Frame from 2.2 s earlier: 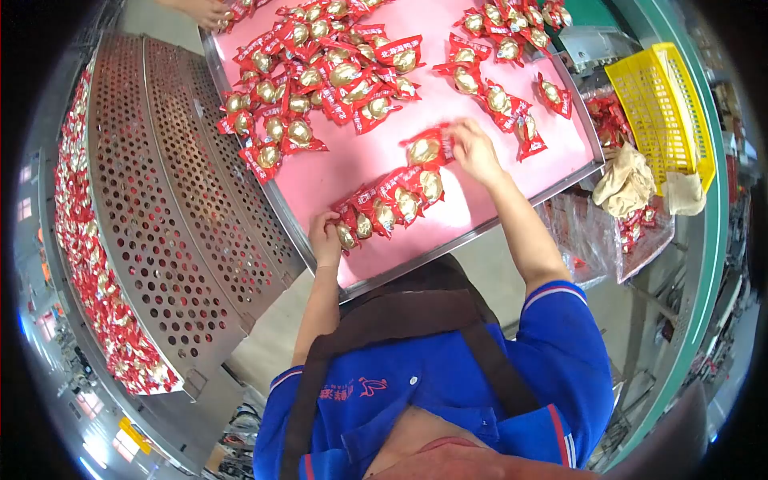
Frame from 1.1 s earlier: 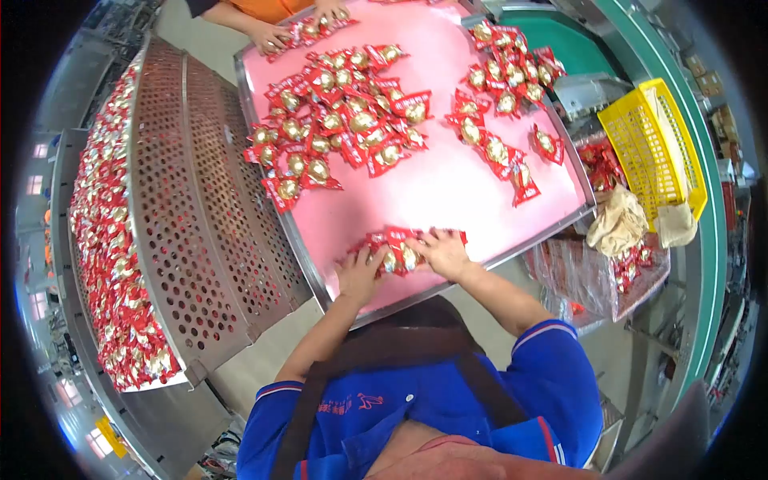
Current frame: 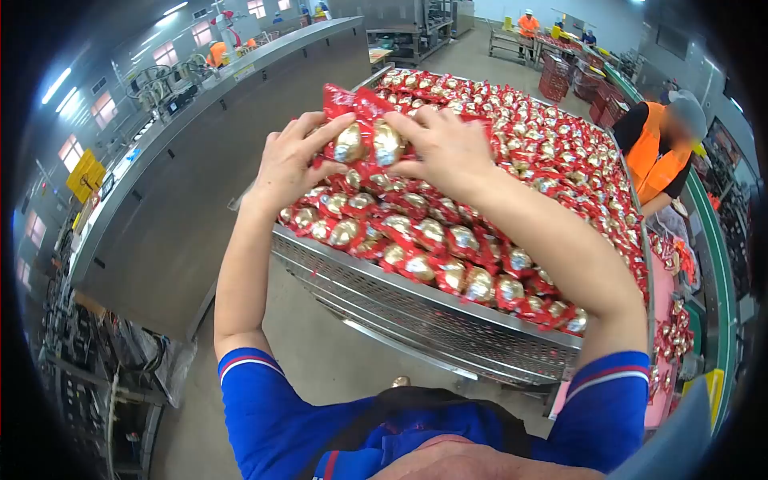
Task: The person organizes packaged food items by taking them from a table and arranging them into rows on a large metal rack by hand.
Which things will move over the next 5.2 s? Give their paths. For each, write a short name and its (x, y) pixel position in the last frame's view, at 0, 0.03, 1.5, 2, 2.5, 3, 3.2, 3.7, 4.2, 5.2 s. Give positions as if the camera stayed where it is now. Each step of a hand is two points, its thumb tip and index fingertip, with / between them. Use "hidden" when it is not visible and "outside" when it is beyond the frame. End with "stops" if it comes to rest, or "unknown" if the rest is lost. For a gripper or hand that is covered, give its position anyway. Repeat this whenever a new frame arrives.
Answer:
large pile of red and gold egg packets: (625, 300) (625, 300) (625, 300) (625, 300) (630, 303) (625, 301) (622, 301) (625, 310) stops
small pile of red and gold egg packets: (676, 335) (676, 335) (676, 335) (676, 335) (676, 335) (676, 328) (671, 324) (650, 355) (643, 349) (648, 357)
left hand: (337, 170)/(351, 118) (329, 167)/(339, 118) (374, 259)/(399, 214) (623, 393)/(624, 378) (642, 313)/(641, 293) (639, 311)/(633, 291) (635, 313)/(631, 291) (618, 368)/(618, 341) (616, 343)/(627, 325) (597, 397)/(599, 397)
right hand: (396, 173)/(392, 117) (378, 170)/(379, 119) (656, 216)/(660, 181) (674, 377)/(680, 380) (657, 355)/(658, 347) (680, 326)/(684, 325) (665, 328)/(669, 325) (646, 360)/(653, 347) (646, 368)/(649, 357) (611, 412)/(615, 406)

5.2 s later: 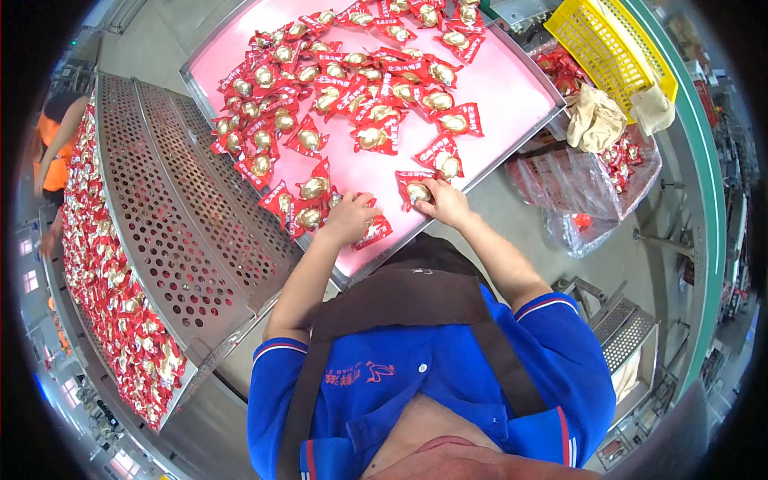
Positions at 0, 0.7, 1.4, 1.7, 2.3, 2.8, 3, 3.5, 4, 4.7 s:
row of red and gold egg packets: (366, 222) (387, 202) (389, 198) (395, 196) (396, 196) (410, 188) (406, 183) (115, 323) (97, 411) (110, 369)
left hand: (368, 221)/(378, 212) (383, 214)/(367, 198) (345, 249)/(351, 228) (339, 236)/(328, 225) (351, 225)/(341, 213) (401, 210)/(398, 181) (396, 203)/(392, 174) (144, 366)/(88, 351) (109, 415)/(95, 423) (115, 378)/(105, 367)
right hand: (417, 205)/(423, 185) (417, 201)/(420, 174) (442, 126)/(455, 112) (453, 181)/(440, 164) (444, 120)/(448, 101) (435, 201)/(421, 174) (433, 196)/(421, 169) (184, 284)/(97, 235) (99, 398)/(85, 401) (113, 373)/(109, 356)

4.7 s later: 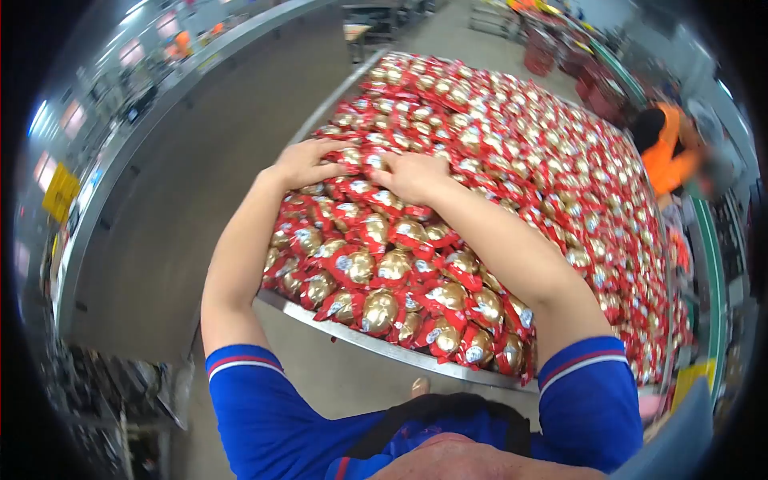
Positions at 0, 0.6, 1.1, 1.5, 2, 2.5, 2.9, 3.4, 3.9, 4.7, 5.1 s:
row of red and gold egg packets: hidden hidden hidden (606, 376) (612, 383) (615, 385) (616, 385) (613, 385) (620, 384) (702, 361) (721, 348)
left hand: (343, 172)/(350, 144) (312, 155)/(324, 126) (631, 436)/(637, 428) (606, 383)/(610, 377) (605, 390)/(608, 381) (607, 389)/(612, 377) (607, 368)/(609, 359) (601, 385)/(600, 373) (608, 398)/(616, 379) (696, 377)/(716, 365) (698, 360)/(731, 342)
right hand: (373, 176)/(389, 163) (508, 249)/(510, 218) (679, 336)/(679, 333) (623, 371)/(627, 362) (623, 387)/(623, 377) (625, 388)/(629, 377) (634, 377)/(637, 369) (630, 348)/(633, 341) (630, 397)/(637, 382) (699, 380)/(717, 360) (698, 344)/(735, 327)

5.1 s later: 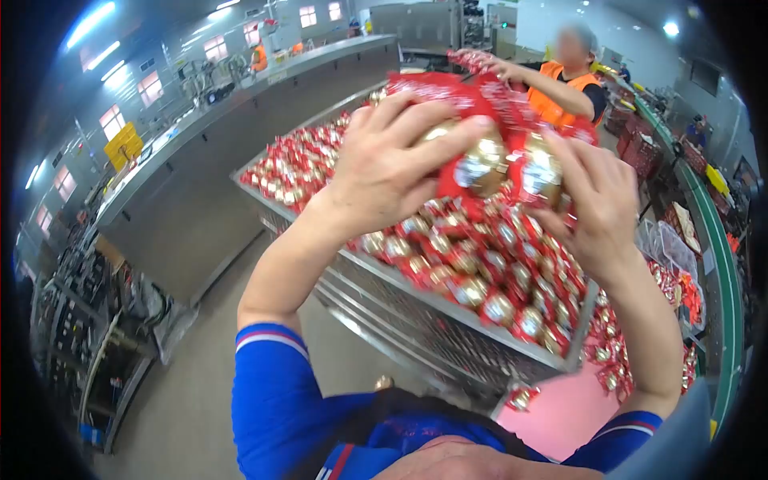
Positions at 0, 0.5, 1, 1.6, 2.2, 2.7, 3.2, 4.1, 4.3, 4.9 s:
row of red and gold egg packets: (498, 150) (317, 106) (334, 125) hidden hidden hidden hidden hidden hidden hidden
row of red and gold egg packets: hidden hidden hidden hidden hidden (527, 390) (570, 392) (573, 393) (575, 395) (580, 395)
left hand: (432, 155)/(481, 118) (307, 118)/(315, 97) (330, 130)/(330, 124) (329, 127)/(334, 124) (454, 351)/(480, 335) (522, 407)/(533, 397) (555, 402)/(569, 386) (537, 363)/(545, 350) (547, 379)/(550, 363) (556, 401)/(567, 380)
right hand: (537, 212)/(547, 136) (329, 121)/(343, 103) (336, 131)/(356, 135) (334, 138)/(341, 126) (638, 317)/(643, 307) (573, 360)/(579, 349) (589, 387)/(599, 374) (590, 402)/(596, 396) (620, 399)/(623, 392) (602, 403)/(617, 391)

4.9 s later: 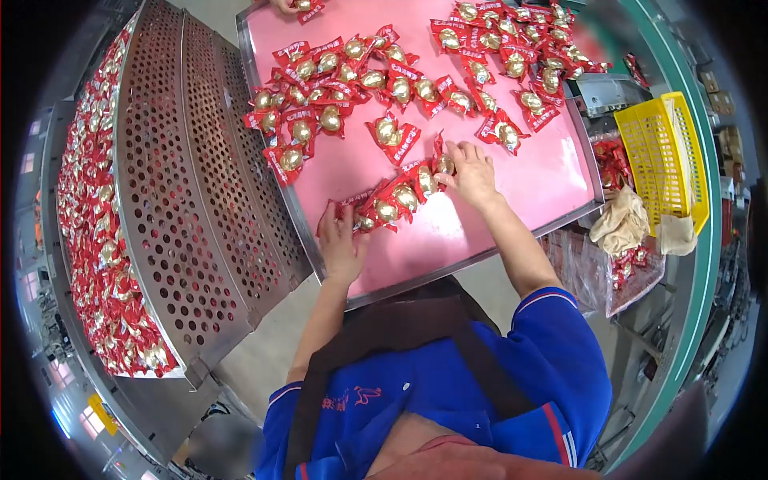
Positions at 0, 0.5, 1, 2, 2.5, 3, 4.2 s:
row of red and gold egg packets: (391, 198) (390, 227) (142, 387) (64, 279) (72, 268) hidden hidden
left hand: (365, 234)/(350, 207) (374, 246)/(378, 219) (158, 411)/(127, 418) (69, 292)/(60, 280) (73, 282)/(74, 271) (64, 310)/(56, 297) (337, 127)/(334, 110)
right hand: (438, 178)/(451, 144) (416, 241)/(406, 206) (212, 412)/(124, 354) (70, 286)/(58, 268) (72, 280)/(71, 256) (55, 314)/(47, 300) (407, 171)/(401, 158)

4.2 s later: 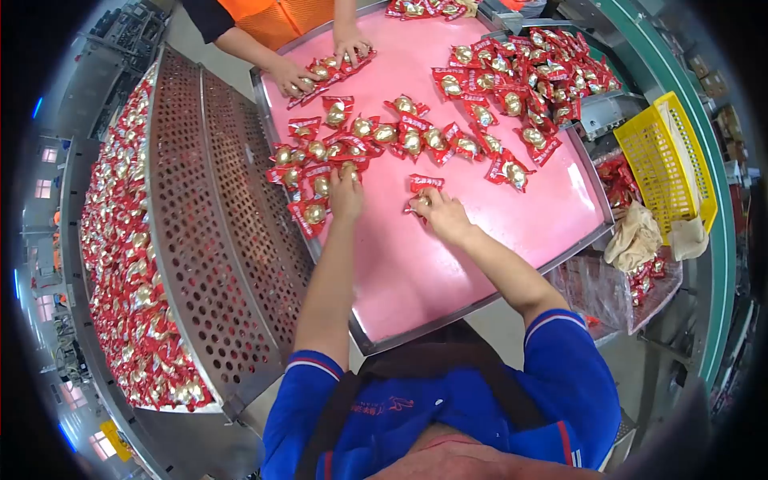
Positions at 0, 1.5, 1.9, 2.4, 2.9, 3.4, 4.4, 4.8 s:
row of red and gold egg packets: (422, 197) (413, 214) (414, 210) (417, 209) (425, 245) (221, 349) (74, 316) (90, 294)
left hand: (355, 181)/(352, 165) (332, 214)/(330, 204) (375, 240)/(378, 217) (410, 236)/(399, 203) (410, 267)/(405, 242) (224, 406)/(170, 393) (81, 325)/(70, 317) (93, 306)/(87, 293)
right hand: (424, 219)/(417, 207) (466, 160)/(462, 146) (491, 173)/(499, 157) (454, 199)/(459, 175) (444, 266)/(439, 236) (297, 379)/(219, 376) (82, 320)/(70, 305) (90, 305)/(92, 285)

